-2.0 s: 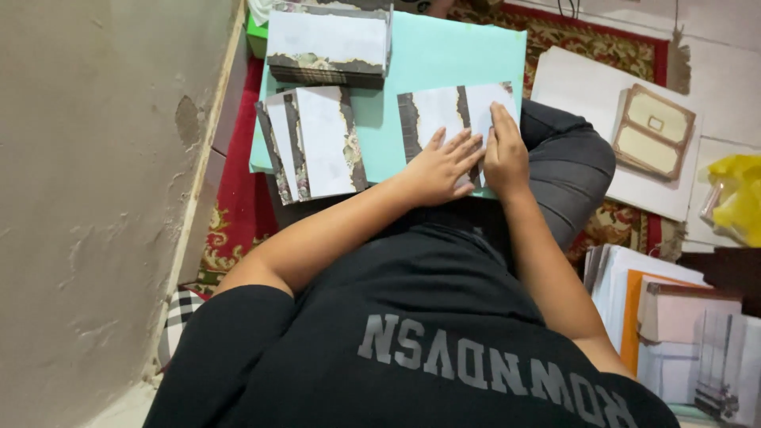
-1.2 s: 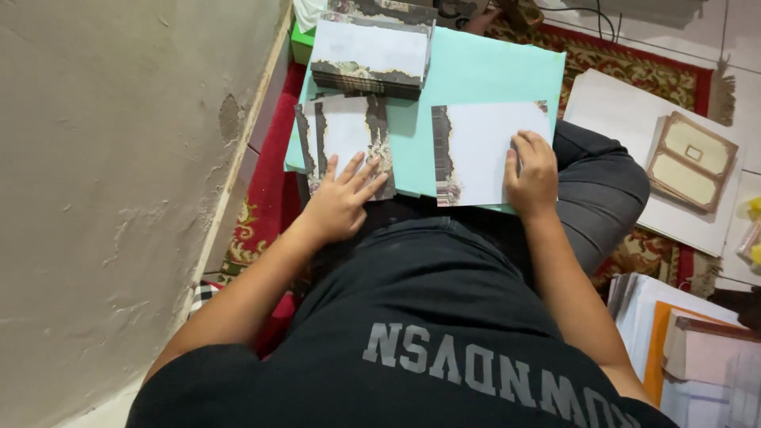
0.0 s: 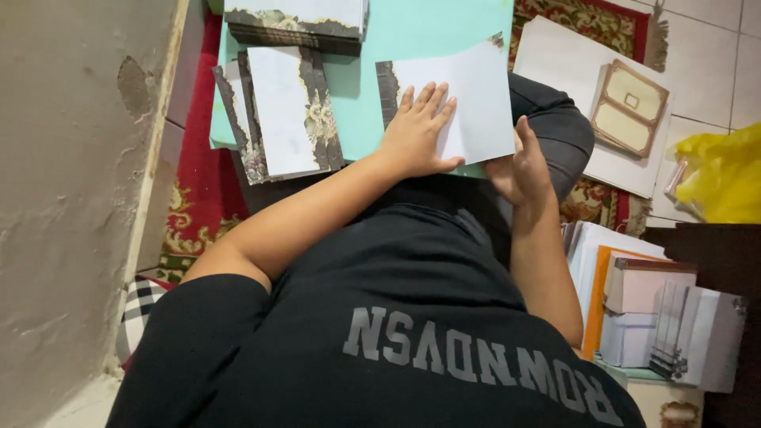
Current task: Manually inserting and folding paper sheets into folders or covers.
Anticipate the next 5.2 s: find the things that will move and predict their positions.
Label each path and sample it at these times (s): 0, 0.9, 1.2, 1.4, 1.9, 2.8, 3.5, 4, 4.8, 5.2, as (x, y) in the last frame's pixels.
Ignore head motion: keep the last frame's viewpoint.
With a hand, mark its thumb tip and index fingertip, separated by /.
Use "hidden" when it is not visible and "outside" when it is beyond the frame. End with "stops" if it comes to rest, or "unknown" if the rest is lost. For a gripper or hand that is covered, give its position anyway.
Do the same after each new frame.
white card sheet with dark ornate border: (449, 107) (422, 113) (414, 116) (414, 121) (419, 118) (421, 116) (417, 117) (418, 117) (416, 124) (413, 117)
left hand: (458, 164)/(453, 100) (453, 110)/(459, 85) (445, 102)/(447, 69) (440, 111)/(436, 74) (440, 105)/(435, 65) (440, 101)/(435, 62) (441, 106)/(434, 67) (440, 104)/(436, 65) (443, 106)/(440, 63) (449, 151)/(457, 115)
right hand: (528, 115)/(486, 106) (427, 177)/(437, 128) (462, 178)/(438, 140) (454, 155)/(445, 118) (445, 90)/(445, 54) (457, 144)/(453, 105) (456, 145)/(451, 105) (454, 132)/(453, 94) (459, 175)/(460, 135) (474, 152)/(454, 131)

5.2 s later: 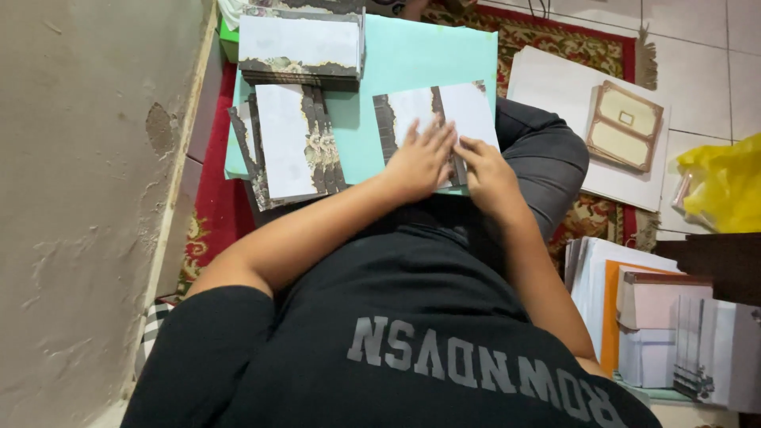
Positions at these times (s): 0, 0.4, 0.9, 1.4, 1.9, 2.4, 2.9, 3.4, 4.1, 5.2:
white card sheet with dark ornate border: (414, 138) (413, 140) (293, 138) (286, 147) stops
white card sheet with dark ornate border: (468, 119) (468, 119) (468, 119) (468, 119) (468, 119) (440, 131) (434, 130) (415, 136) stops
left hand: (449, 168)/(454, 134) (402, 192)/(437, 167) (315, 186)/(329, 166) (444, 166)/(463, 139) (457, 176)/(451, 132) (453, 178)/(449, 134) (452, 183)/(447, 135) (449, 145)/(456, 110) (442, 138)/(443, 104) (439, 134)/(433, 98)
right hand: (473, 166)/(453, 148) (477, 169)/(457, 144) (463, 168)/(460, 141) (456, 167)/(460, 142) (479, 157)/(503, 137) (481, 156)/(498, 130) (512, 152)/(468, 145) (436, 195)/(436, 154) (448, 146)/(445, 111) (452, 134)/(438, 96)

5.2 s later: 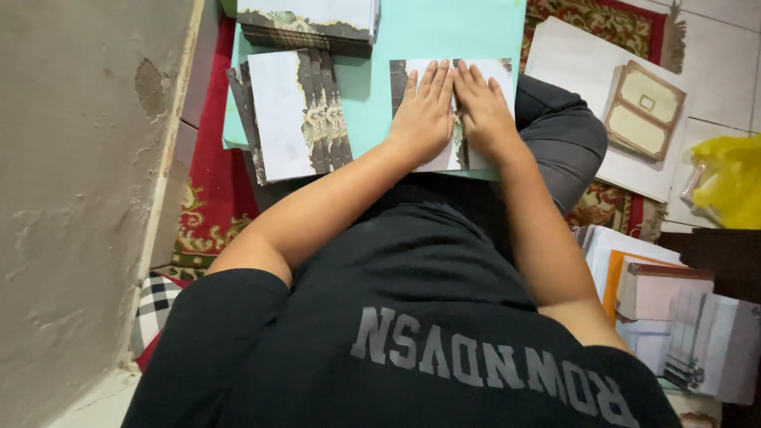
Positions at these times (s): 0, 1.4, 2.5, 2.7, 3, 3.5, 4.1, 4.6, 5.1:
white card sheet with dark ornate border: (427, 115) (426, 118) (428, 125) (398, 122) (296, 128) (283, 120) stops
white card sheet with dark ornate border: (498, 86) (498, 86) (498, 86) (498, 86) (498, 86) (498, 86) (479, 115) (445, 121) (440, 124)
left hand: (451, 112)/(448, 70) (456, 95)/(452, 55) (422, 177)/(459, 150) (404, 172)/(433, 143) (324, 185)/(337, 145) (451, 144)/(456, 108) (467, 163)/(462, 103) (463, 166)/(460, 103) (433, 106)/(439, 87)
right hand: (466, 112)/(454, 68) (461, 123)/(466, 88) (503, 148)/(478, 126) (489, 146)/(479, 129) (483, 139)/(478, 130) (485, 144)/(527, 115) (511, 134)/(505, 117) (505, 143)/(481, 130) (452, 168)/(459, 132)

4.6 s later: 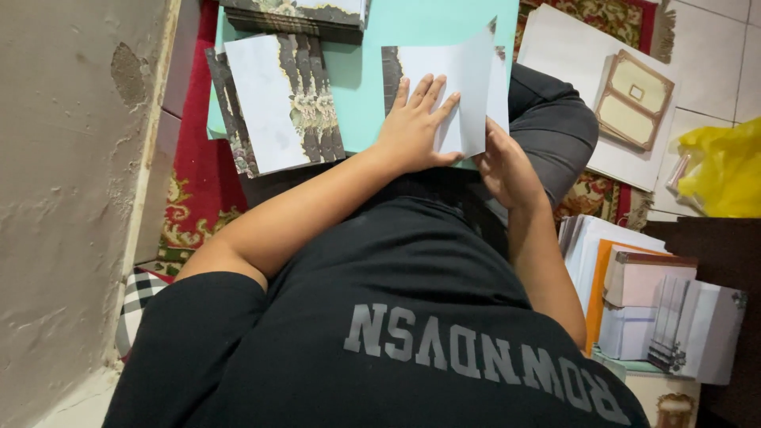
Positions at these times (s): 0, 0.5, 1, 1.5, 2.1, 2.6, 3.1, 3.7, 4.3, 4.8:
white card sheet with dark ornate border: (446, 103) (436, 102) (422, 104) (418, 106) (416, 105) (415, 108) (421, 103) (420, 107) (431, 103) (434, 106)
left hand: (458, 156)/(454, 91) (428, 93)/(433, 73) (447, 106)/(456, 70) (443, 104)/(442, 65) (441, 105)/(439, 63) (438, 106)/(436, 65) (452, 80)/(453, 39) (451, 94)/(455, 51) (439, 172)/(465, 134) (430, 157)/(467, 143)
right hand: (501, 133)/(476, 119) (446, 158)/(453, 121) (449, 173)/(444, 125) (454, 123)/(449, 83) (454, 88)/(455, 48) (456, 105)/(453, 63) (464, 145)/(464, 103) (463, 155)/(467, 115) (489, 135)/(523, 109) (489, 134)/(526, 109)

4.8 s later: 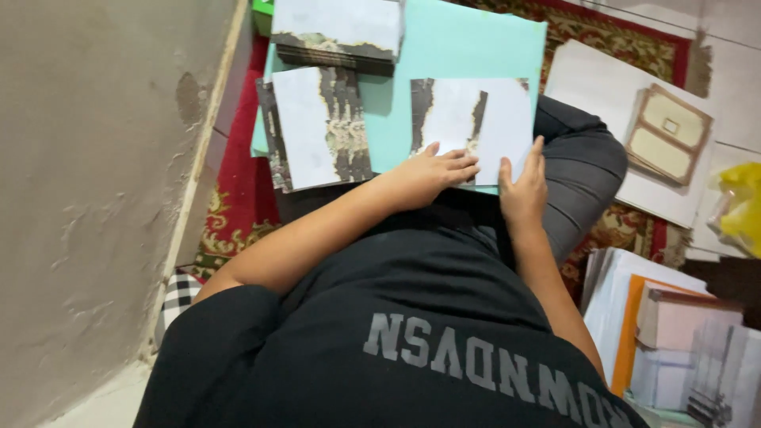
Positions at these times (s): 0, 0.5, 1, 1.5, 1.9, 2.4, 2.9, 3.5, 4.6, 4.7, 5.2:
white card sheet with dark ornate border: (451, 132) (299, 126) stops
white card sheet with dark ornate border: (502, 126) (502, 126) (502, 126) (490, 123) (474, 127) (458, 127) (444, 128) stops
left hand: (446, 179)/(481, 167) (336, 185)/(352, 156) (466, 165)/(479, 132) (479, 182)/(479, 128) (473, 183)/(476, 128) (445, 127)/(456, 94) (466, 135)/(476, 103) (465, 134)/(464, 108) (461, 134)/(463, 99) stops
right hand: (504, 161)/(541, 138) (505, 161)/(539, 141) (502, 164)/(536, 141) (526, 154)/(531, 132) (520, 162)/(499, 144) (463, 188)/(466, 159) (474, 202)/(460, 157) (478, 163)/(479, 129) (476, 128)/(469, 89) (476, 135)/(470, 97) (481, 130)/(475, 89)

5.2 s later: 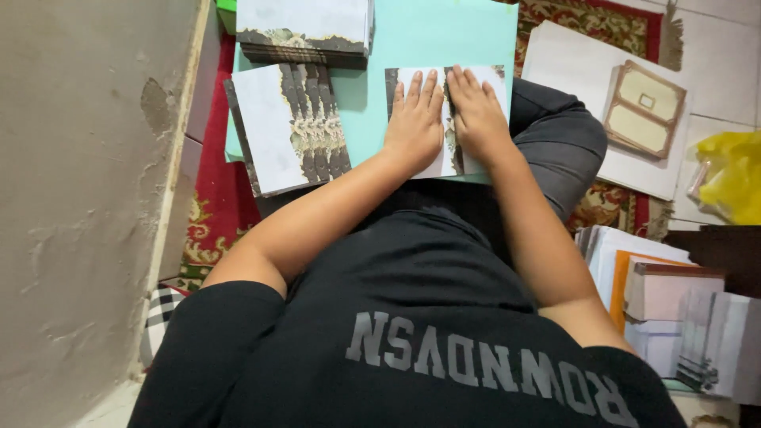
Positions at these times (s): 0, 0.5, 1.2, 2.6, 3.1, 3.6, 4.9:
white card sheet with dark ornate border: (421, 122) (413, 130) (419, 126) (292, 143) (299, 137) stops
white card sheet with dark ornate border: (492, 90) (492, 90) (492, 90) (492, 90) (492, 90) (473, 126) (407, 130)
left hand: (439, 121)/(438, 86) (441, 109)/(441, 70) (445, 105)/(440, 67) (329, 190)/(339, 158) (396, 185)/(384, 138) (463, 172)/(460, 122) (433, 132)/(424, 123)
right hand: (460, 118)/(449, 76) (457, 170)/(453, 132) (456, 114)/(455, 78) (478, 151)/(479, 130) (481, 154)/(507, 135) (484, 154)/(510, 125) (436, 205)/(443, 153)

